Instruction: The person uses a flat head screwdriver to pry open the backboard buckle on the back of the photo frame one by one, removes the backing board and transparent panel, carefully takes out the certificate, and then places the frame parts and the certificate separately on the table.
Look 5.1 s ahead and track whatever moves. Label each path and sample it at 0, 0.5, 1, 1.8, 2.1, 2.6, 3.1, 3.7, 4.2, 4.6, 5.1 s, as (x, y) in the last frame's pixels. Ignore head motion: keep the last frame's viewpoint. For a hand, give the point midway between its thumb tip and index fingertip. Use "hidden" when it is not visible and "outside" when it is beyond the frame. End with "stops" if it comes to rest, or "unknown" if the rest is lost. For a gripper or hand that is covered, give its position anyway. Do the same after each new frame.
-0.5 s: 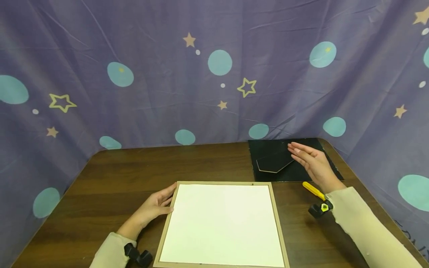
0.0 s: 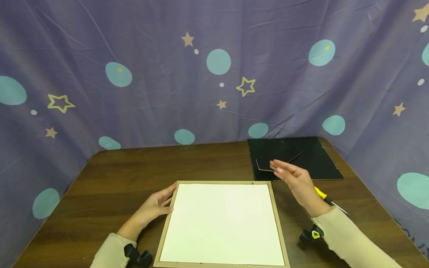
right hand: (272, 166) (261, 183) (260, 183) (234, 191) (206, 206) (169, 232) (162, 239) (162, 243) stops

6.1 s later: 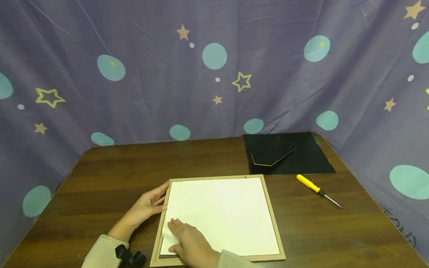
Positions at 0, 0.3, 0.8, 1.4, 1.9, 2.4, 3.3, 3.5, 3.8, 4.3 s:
right hand: (163, 238) (164, 235) (168, 229) (165, 241) (163, 244) (165, 240) (177, 235) (181, 237) (184, 242) (182, 244)

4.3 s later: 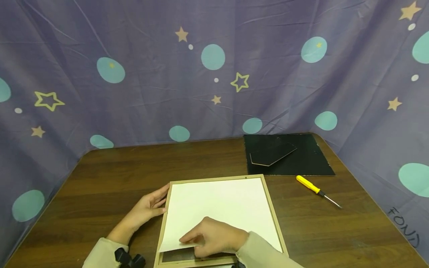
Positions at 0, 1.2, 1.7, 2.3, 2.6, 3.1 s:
paper certificate: (217, 213) (213, 205) (208, 192) (205, 172) (206, 165) (204, 161)
right hand: (182, 246) (200, 202) (210, 185) (215, 163) (220, 155) (219, 149)

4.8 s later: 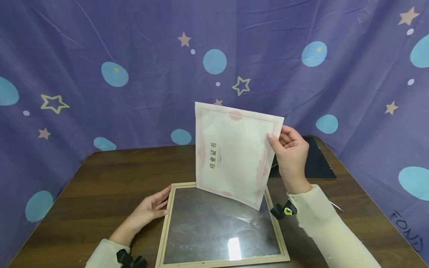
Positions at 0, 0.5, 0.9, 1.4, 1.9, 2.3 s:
paper certificate: (235, 154) (240, 159) (241, 146) (247, 159) (241, 148) (216, 140)
right hand: (265, 130) (261, 125) (272, 122) (280, 132) (281, 138) (261, 148)

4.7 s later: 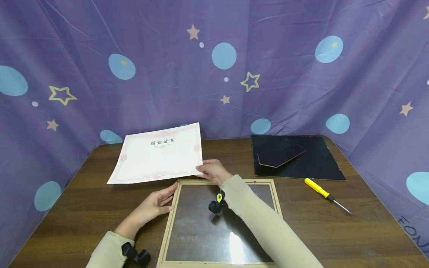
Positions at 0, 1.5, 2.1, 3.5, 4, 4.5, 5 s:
paper certificate: (159, 156) (146, 164) (137, 164) (133, 167) stops
left hand: (172, 196) (171, 196) (171, 196) (172, 195) (170, 199) (167, 221) (165, 232)
right hand: (191, 167) (179, 164) (170, 166) (189, 173) (194, 204) (193, 225) (187, 239)

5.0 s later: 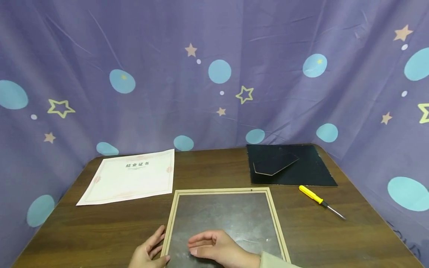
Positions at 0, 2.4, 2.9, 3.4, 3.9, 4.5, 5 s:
left hand: (163, 242) (163, 249) (164, 246) (163, 250) stops
right hand: (186, 247) (180, 247) (177, 252) (178, 252) (176, 258) (171, 265) (168, 265)

